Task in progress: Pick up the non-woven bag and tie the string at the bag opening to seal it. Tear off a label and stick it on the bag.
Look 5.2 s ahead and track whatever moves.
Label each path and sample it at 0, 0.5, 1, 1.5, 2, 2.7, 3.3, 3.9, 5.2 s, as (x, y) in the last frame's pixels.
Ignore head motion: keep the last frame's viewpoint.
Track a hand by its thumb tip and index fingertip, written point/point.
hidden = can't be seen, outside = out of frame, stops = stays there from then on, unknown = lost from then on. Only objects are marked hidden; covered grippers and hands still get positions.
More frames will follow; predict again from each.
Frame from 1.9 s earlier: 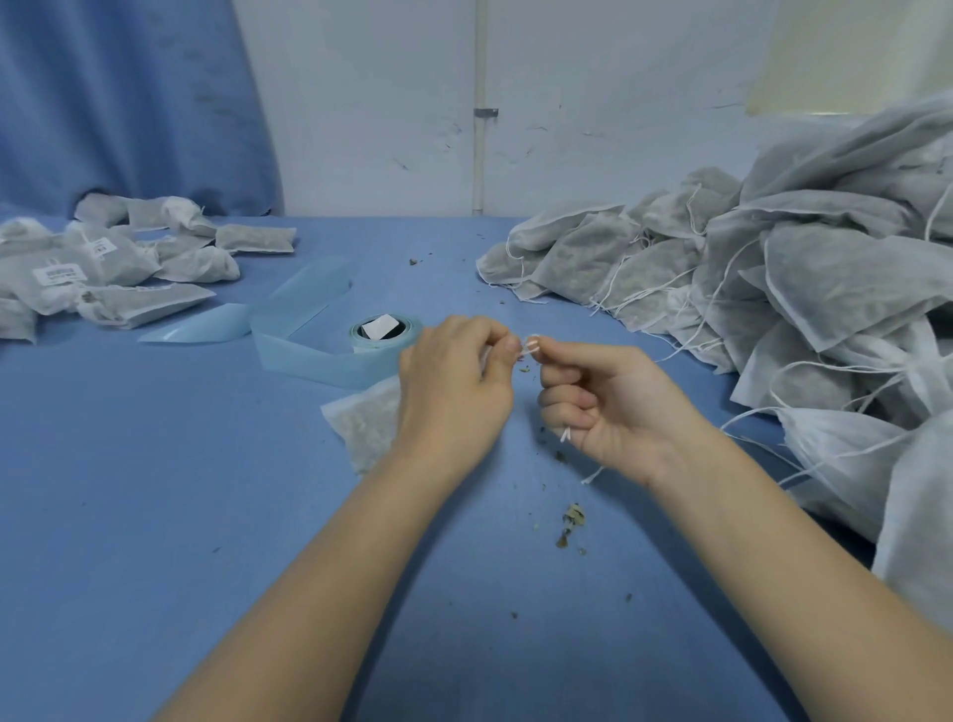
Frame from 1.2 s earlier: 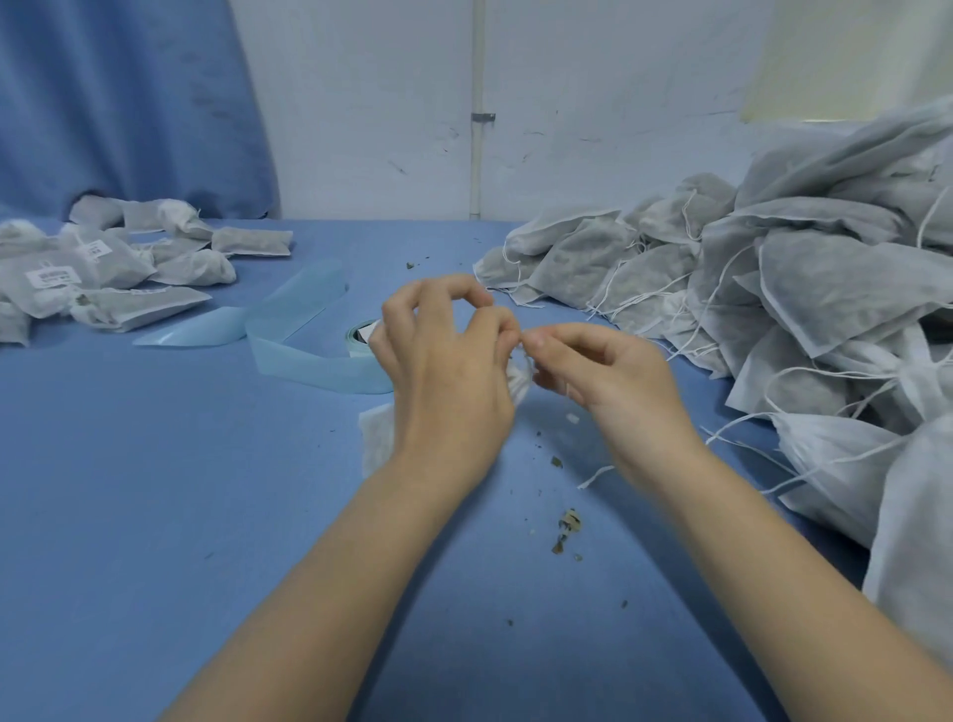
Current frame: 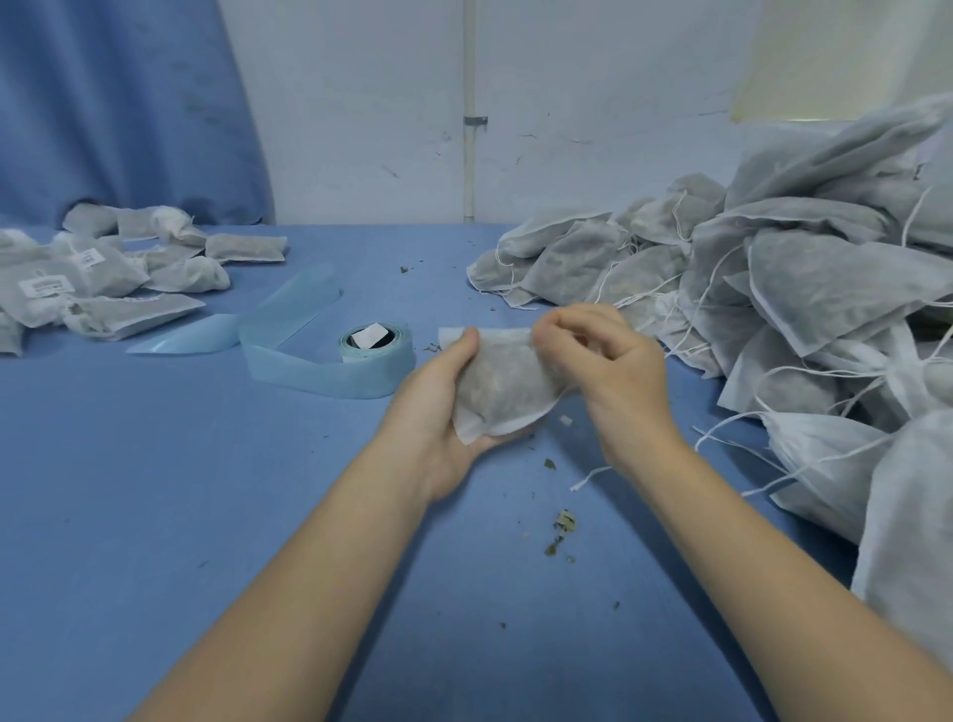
white non-woven drawstring bag: (503, 384) (451, 345) (328, 327) (325, 331) (343, 312) (352, 324) (358, 324) (416, 325) (49, 225)
white barcode label: hidden hidden hidden hidden hidden (380, 374) (373, 404) (402, 320) outside
left hand: (482, 331)/(516, 351) (429, 311)/(423, 316) (277, 290)/(270, 304) (273, 296)/(262, 311) (305, 289)/(296, 295) (305, 296)/(292, 307) (312, 296)/(301, 303) (383, 292)/(379, 287) (331, 245)/(372, 269)
right hand: (529, 332)/(535, 330) (475, 302)/(465, 300) (387, 375)/(408, 317) (331, 373)/(408, 340) (373, 388)/(390, 350) (378, 373)/(395, 352) (364, 409)/(383, 401) (391, 309)/(412, 277) (306, 266)/(305, 237)

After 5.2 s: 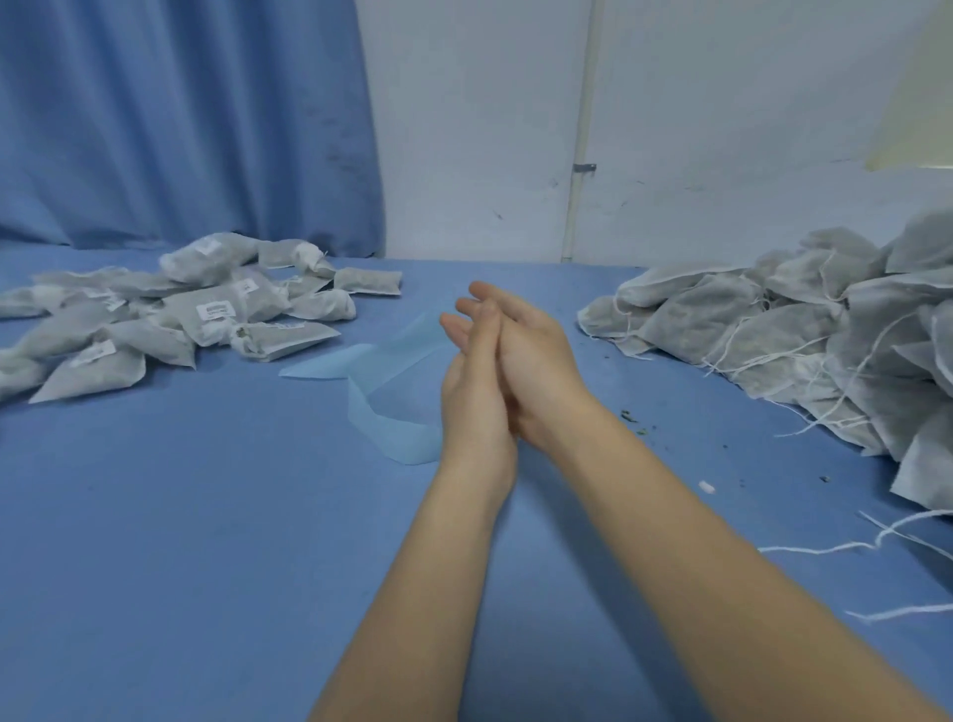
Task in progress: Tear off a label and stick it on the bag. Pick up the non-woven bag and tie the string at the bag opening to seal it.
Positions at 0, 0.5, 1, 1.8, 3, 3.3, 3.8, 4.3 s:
white non-woven drawstring bag: hidden outside outside outside (657, 471) (591, 472) (585, 492) (572, 500)
right hand: (460, 314)/(457, 286) (795, 364)/(799, 342) (889, 388)/(899, 403) (789, 396)/(740, 444) (705, 364)/(699, 418) (728, 367)/(743, 410) (702, 425)/(661, 361) (660, 411)/(694, 405)

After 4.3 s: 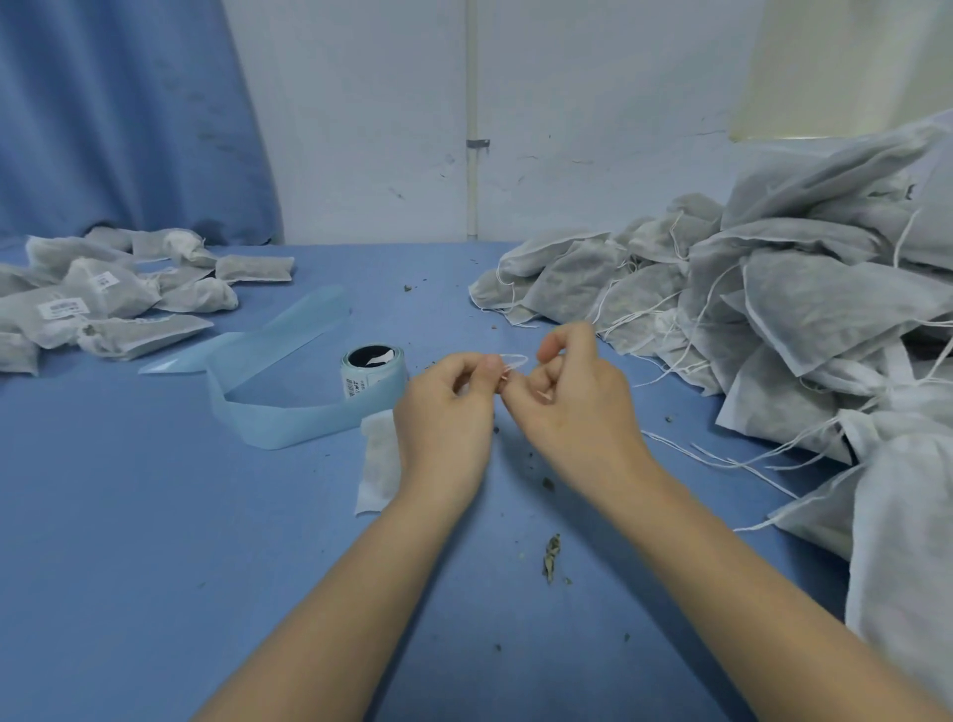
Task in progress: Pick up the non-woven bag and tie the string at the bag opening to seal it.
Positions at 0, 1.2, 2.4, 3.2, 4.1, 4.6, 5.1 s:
white non-woven drawstring bag: (383, 459) (387, 466) (517, 497) (508, 411) (295, 333) (301, 336) (310, 343)
left hand: (490, 356)/(511, 369) (491, 374)/(506, 386) (462, 341)/(471, 347) (479, 348)/(517, 380) (273, 309)/(285, 329) (283, 317)/(290, 331) (293, 328)/(303, 335)
right hand: (507, 370)/(534, 360) (515, 366)/(502, 385) (505, 353)/(514, 373) (523, 351)/(527, 358) (412, 387)/(406, 331) (341, 395)/(394, 364) (377, 394)/(405, 359)

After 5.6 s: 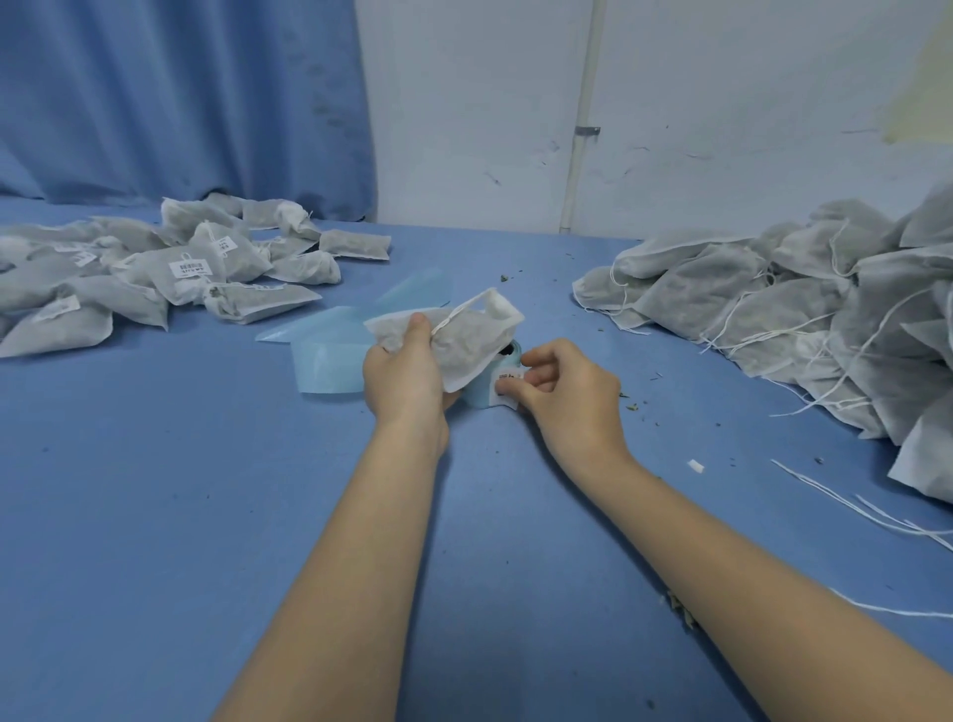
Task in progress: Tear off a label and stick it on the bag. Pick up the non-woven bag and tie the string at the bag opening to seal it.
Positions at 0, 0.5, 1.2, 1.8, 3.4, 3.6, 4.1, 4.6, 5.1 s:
white non-woven drawstring bag: (459, 338) (491, 337) (581, 359) (478, 291) hidden hidden hidden hidden hidden
white non-woven drawstring bag: hidden hidden hidden hidden (951, 406) (871, 376) (807, 380) (729, 410) (645, 461)
white barcode label: (508, 384) (518, 348) (577, 339) (475, 271) hidden hidden hidden hidden hidden
left hand: (420, 316)/(422, 324) (479, 295)/(478, 310) (587, 362)/(564, 332) (491, 272)/(497, 280) (845, 325)/(871, 359) (841, 367)/(838, 403) (798, 409)/(796, 324) (777, 384)/(728, 361) (677, 358)/(689, 358)
right hand: (498, 378)/(519, 364) (505, 333)/(527, 328) (555, 293)/(572, 285) (489, 289)/(515, 274) (929, 368)/(883, 447) (831, 338)/(796, 379) (788, 359)/(784, 380) (769, 339)/(767, 396) (725, 369)/(708, 335)

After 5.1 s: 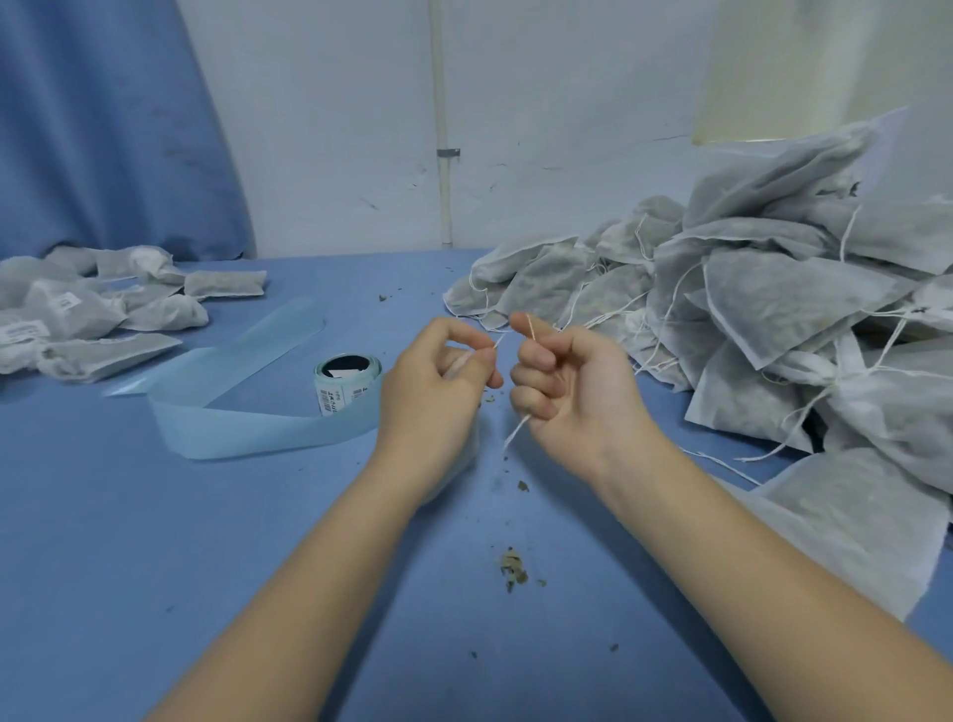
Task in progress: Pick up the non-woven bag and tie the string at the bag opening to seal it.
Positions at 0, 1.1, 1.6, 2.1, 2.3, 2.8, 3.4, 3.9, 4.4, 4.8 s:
white non-woven drawstring bag: (465, 444) hidden (364, 455) (473, 420) (473, 414) (485, 500) (510, 416) (466, 401) (301, 333) (295, 335)
left hand: (488, 349)/(493, 348) (471, 365)/(483, 381) (470, 366)/(482, 381) (456, 364)/(455, 372) (452, 356)/(452, 378) (419, 327)/(435, 335) (495, 393)/(511, 409) (475, 372)/(484, 389) (267, 325)/(276, 333) (259, 327)/(269, 338)
right hand: (529, 353)/(508, 326) (484, 354)/(488, 386) (481, 373)/(477, 378) (482, 378)/(480, 390) (482, 369)/(478, 369) (464, 351)/(470, 351) (552, 322)/(555, 327) (477, 385)/(480, 387) (392, 397)/(399, 342) (324, 408)/(350, 350)

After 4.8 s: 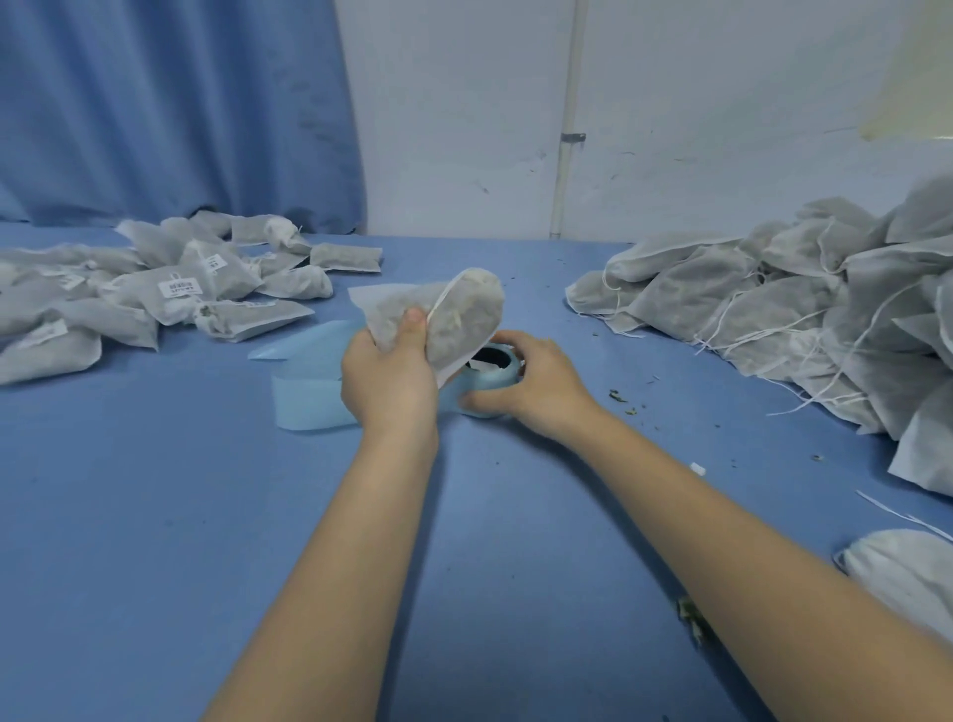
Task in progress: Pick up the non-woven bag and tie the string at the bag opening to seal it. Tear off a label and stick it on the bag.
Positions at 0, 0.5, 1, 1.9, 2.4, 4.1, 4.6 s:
white non-woven drawstring bag: (444, 320) (462, 324) (469, 327) (466, 330) (521, 337) (141, 252) (141, 252)
white barcode label: hidden (502, 396) (517, 389) (491, 415) (521, 360) (132, 262) (132, 262)
left hand: (413, 309)/(417, 320) (433, 310)/(433, 318) (443, 315)/(440, 323) (437, 315)/(437, 323) (511, 324)/(503, 339) (412, 279)/(412, 273) unknown
right hand: (458, 398)/(482, 339) (501, 405)/(529, 355) (516, 381)/(527, 373) (484, 432)/(498, 424) (509, 342)/(531, 334) (390, 272)/(372, 294) (702, 328)/(689, 313)

